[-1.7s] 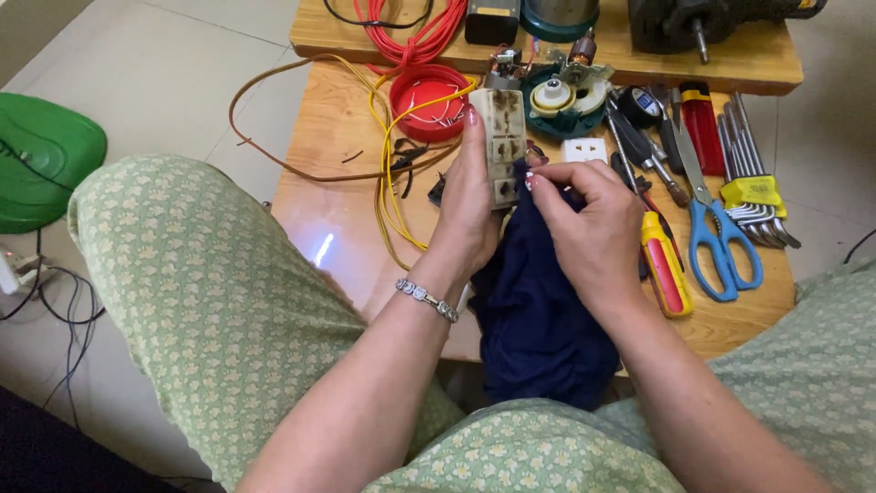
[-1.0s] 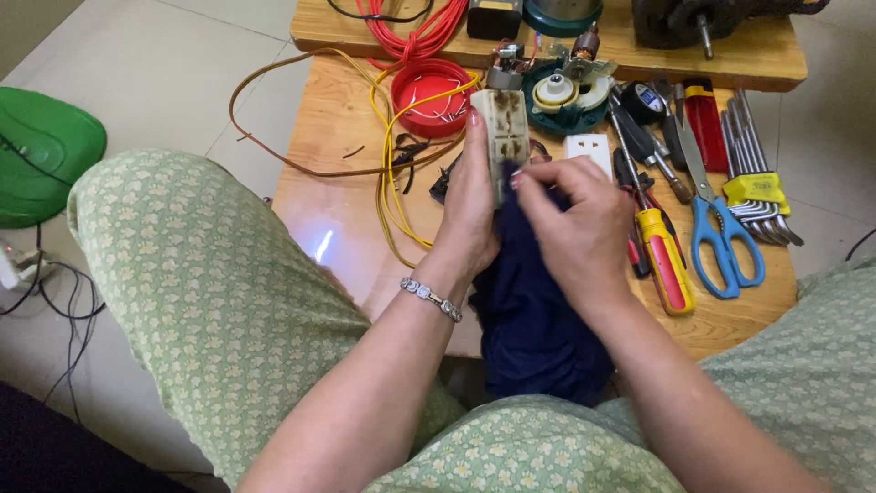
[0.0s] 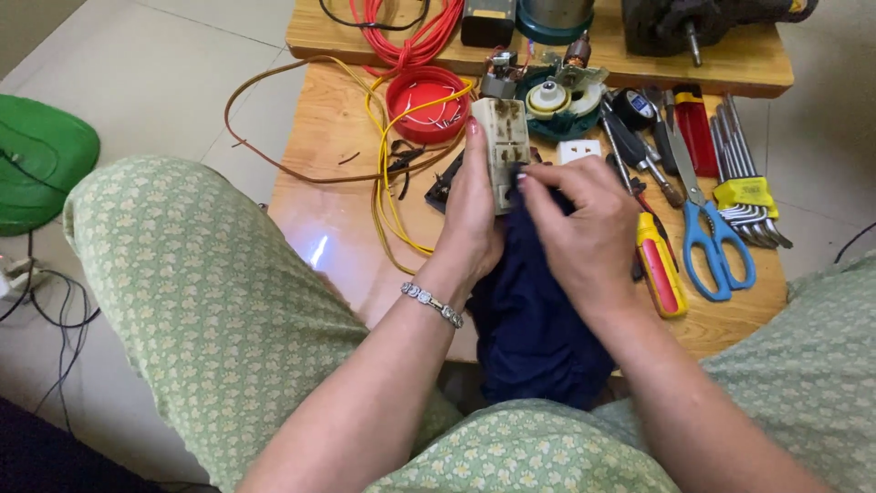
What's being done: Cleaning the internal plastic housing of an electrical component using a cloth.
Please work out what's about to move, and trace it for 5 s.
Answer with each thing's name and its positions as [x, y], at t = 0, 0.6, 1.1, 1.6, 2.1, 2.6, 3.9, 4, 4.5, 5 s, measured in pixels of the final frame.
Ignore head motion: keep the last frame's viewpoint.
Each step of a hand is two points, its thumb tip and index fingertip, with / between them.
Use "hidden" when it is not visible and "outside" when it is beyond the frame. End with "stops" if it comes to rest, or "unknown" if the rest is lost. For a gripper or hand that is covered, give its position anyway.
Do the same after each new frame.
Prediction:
scorched white plastic socket housing: [504, 153] [503, 154] [499, 147] [507, 157] [510, 163] [509, 164] [526, 186] [532, 188] [532, 188] [520, 184]
dark navy cloth: [537, 304] [531, 307] [539, 304] [547, 286] [546, 300] [545, 300] [553, 292] [555, 287] stops
left hand: [472, 107]/[509, 124] [473, 110]/[511, 129] [468, 107]/[511, 120] [464, 122]/[507, 130] [489, 116]/[491, 115] [486, 121]/[503, 130] [511, 140]/[517, 136] [517, 141]/[523, 136] [517, 140]/[526, 136] [514, 130]/[523, 126]
right hand: [528, 183]/[524, 173] [502, 193]/[495, 175] [540, 186]/[535, 176] [580, 160]/[572, 143] [542, 189]/[542, 183] [544, 186]/[541, 180] [569, 168]/[573, 166] [577, 153]/[581, 153] [580, 148]/[585, 146] [550, 177]/[558, 147]

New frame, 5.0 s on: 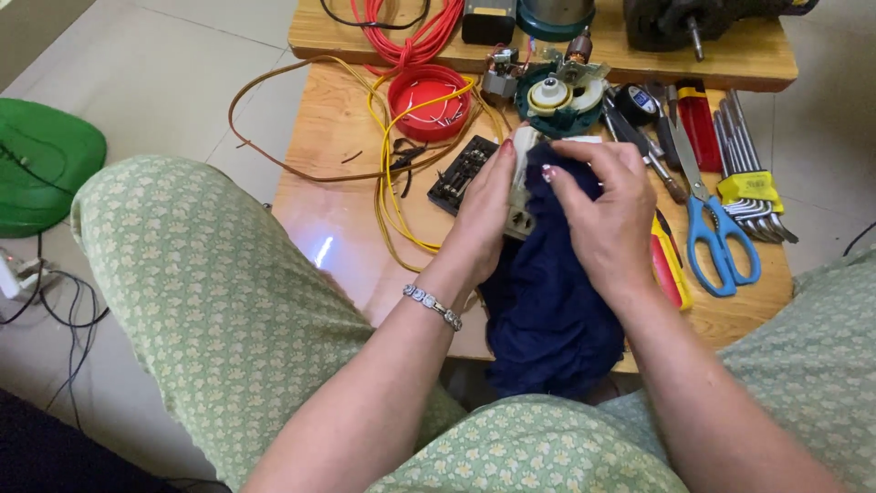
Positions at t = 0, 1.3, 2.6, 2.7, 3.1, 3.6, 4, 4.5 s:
scorched white plastic socket housing: [520, 183] [525, 165] [486, 153] [495, 155] [501, 162] stops
dark navy cloth: [550, 285] [535, 302] [539, 301] [547, 294] [534, 293] [541, 298] [534, 298] [535, 292]
left hand: [513, 130]/[523, 126] [496, 146]/[515, 163] [436, 115]/[490, 123] [439, 113]/[499, 123] [475, 118]/[509, 136] [468, 112]/[500, 131] [470, 121]/[495, 129] [466, 112]/[500, 123]
right hand: [550, 177]/[557, 147] [514, 197]/[517, 189] [542, 190]/[546, 186] [568, 170]/[573, 160] [515, 164]/[515, 157] [549, 163]/[542, 151] [522, 171]/[513, 156] [532, 164]/[532, 147]

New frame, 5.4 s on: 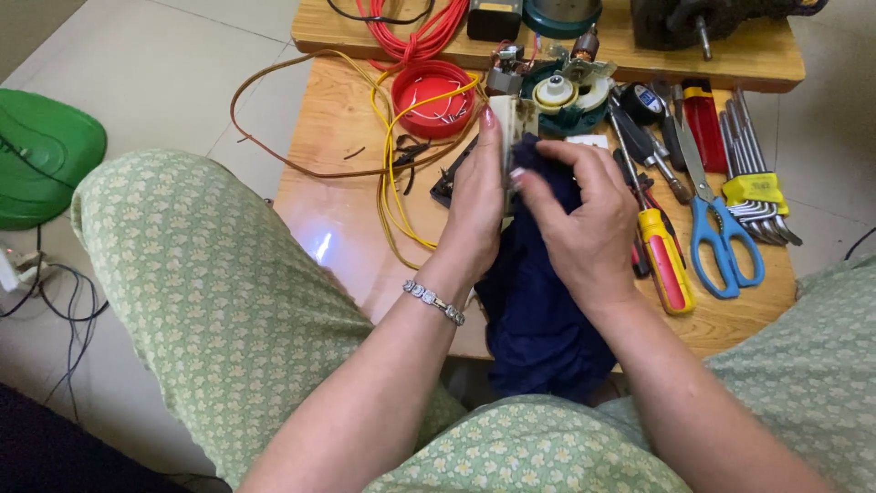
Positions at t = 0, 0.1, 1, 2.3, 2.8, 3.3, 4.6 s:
scorched white plastic socket housing: [509, 155] [513, 158] [519, 162] [521, 173] [517, 170] [517, 177] [521, 180]
left hand: [485, 116]/[518, 129] [489, 115]/[525, 132] [505, 118]/[526, 134] [499, 132]/[526, 147] [499, 135]/[528, 155] [499, 138]/[526, 160] [500, 135]/[529, 164]
right hand: [524, 178]/[538, 148] [527, 180]/[546, 151] [551, 174]/[537, 157] [553, 180]/[546, 163] [535, 177]/[525, 160] [541, 180]/[531, 164] [551, 180]/[541, 165]

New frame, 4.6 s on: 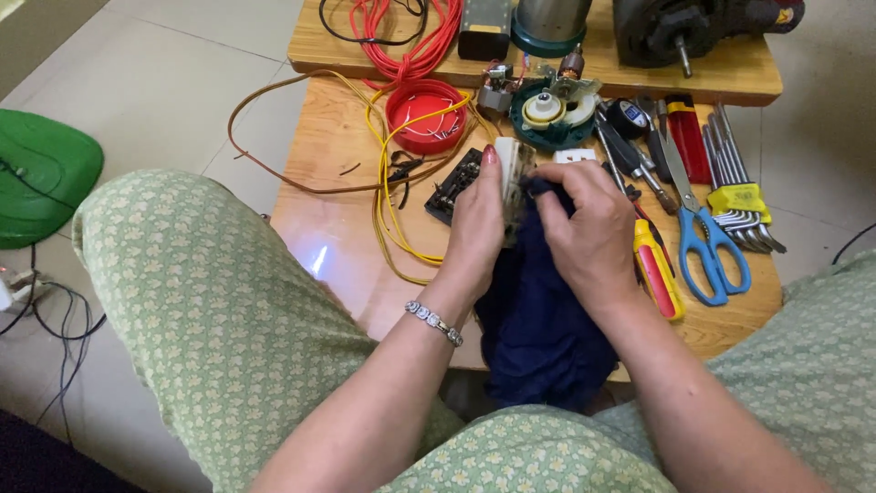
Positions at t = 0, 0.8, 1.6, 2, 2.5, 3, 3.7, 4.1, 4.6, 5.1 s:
scorched white plastic socket housing: [512, 192] [508, 192] [512, 195] [512, 191] [510, 178] [512, 193] [507, 191] [497, 186] stops
dark navy cloth: [543, 307] [539, 307] [543, 309] [541, 307] [537, 310] [541, 311] [536, 310] [529, 317] [526, 312] [533, 306]
left hand: [491, 149]/[520, 176] [494, 151]/[515, 173] [494, 156]/[517, 178] [495, 149]/[519, 175] [494, 158]/[522, 184] [494, 154]/[520, 180] [492, 154]/[519, 180] [476, 147]/[503, 174] [474, 139]/[501, 171] [482, 151]/[512, 178]
right hand: [541, 191]/[531, 178] [531, 194]/[525, 180] [537, 198]/[528, 185] [541, 199]/[534, 184] [526, 197]/[516, 182] [537, 198]/[532, 187] [531, 203]/[519, 191] [507, 215]/[495, 200] [512, 210]/[500, 195] [517, 186]/[513, 173]

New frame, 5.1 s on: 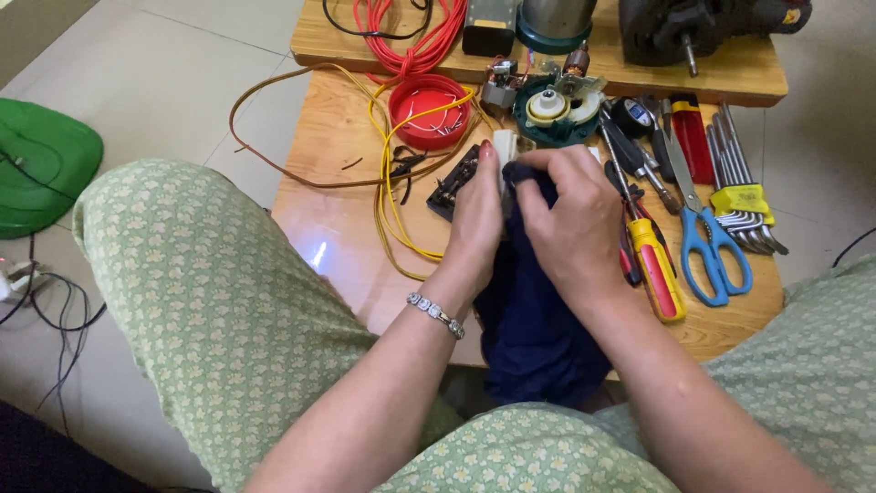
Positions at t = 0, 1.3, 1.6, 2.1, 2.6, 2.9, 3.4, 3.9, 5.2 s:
scorched white plastic socket housing: [505, 178] [505, 171] [505, 169] [507, 180] [522, 193] [494, 170] [492, 180] [484, 168] [493, 172]
dark navy cloth: [537, 301] [544, 295] [544, 295] [540, 295] [550, 287] [530, 307] [537, 309] [528, 304] [531, 302]
left hand: [488, 143]/[516, 172] [489, 147]/[520, 177] [487, 146]/[521, 176] [490, 146]/[519, 183] [512, 145]/[531, 184] [471, 132]/[500, 168] [467, 119]/[482, 153] [456, 117]/[476, 150] [474, 128]/[509, 150]
right hand: [522, 180]/[519, 166] [518, 177]/[528, 167] [519, 176]/[528, 166] [522, 181]/[526, 163] [544, 157]/[550, 144] [493, 196]/[498, 181] [526, 207]/[532, 197] [504, 202]/[488, 190] [511, 195]/[509, 181]

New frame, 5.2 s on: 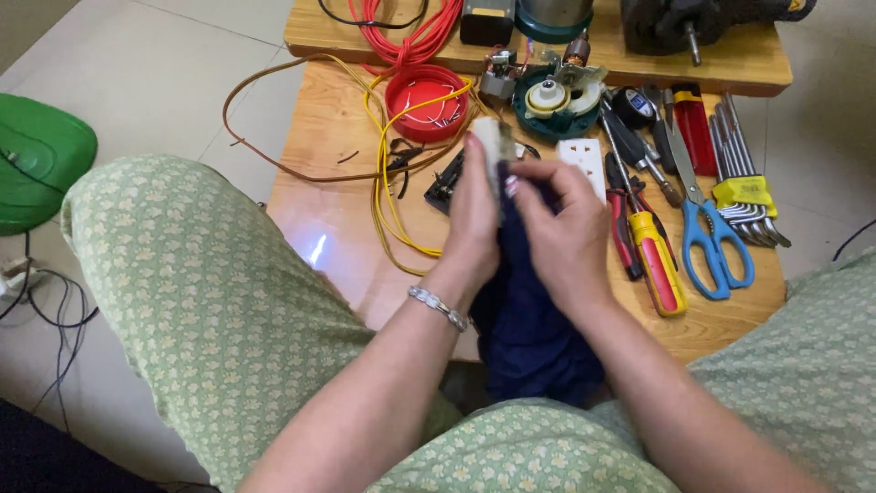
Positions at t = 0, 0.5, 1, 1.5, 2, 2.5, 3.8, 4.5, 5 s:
scorched white plastic socket housing: [493, 167] [499, 180] [525, 191] [528, 187] [488, 157] [488, 161] [495, 151] [499, 170] [496, 174]
dark navy cloth: [531, 299] [535, 294] [549, 285] [548, 284] [549, 277] [531, 300] [541, 283] [555, 288] [551, 290]
left hand: [473, 122]/[509, 145] [485, 131]/[509, 157] [520, 144]/[537, 185] [526, 141]/[537, 181] [449, 126]/[484, 125] [460, 124]/[461, 120] [447, 128]/[466, 130] [526, 150]/[537, 159] [521, 148]/[531, 167]
right hand: [511, 190]/[509, 176] [518, 175]/[516, 163] [549, 152]/[549, 141] [560, 149]/[560, 137] [590, 154]/[594, 134] [503, 198]/[509, 178] [562, 162]/[568, 147] [562, 155]/[568, 142] [559, 150]/[562, 137]

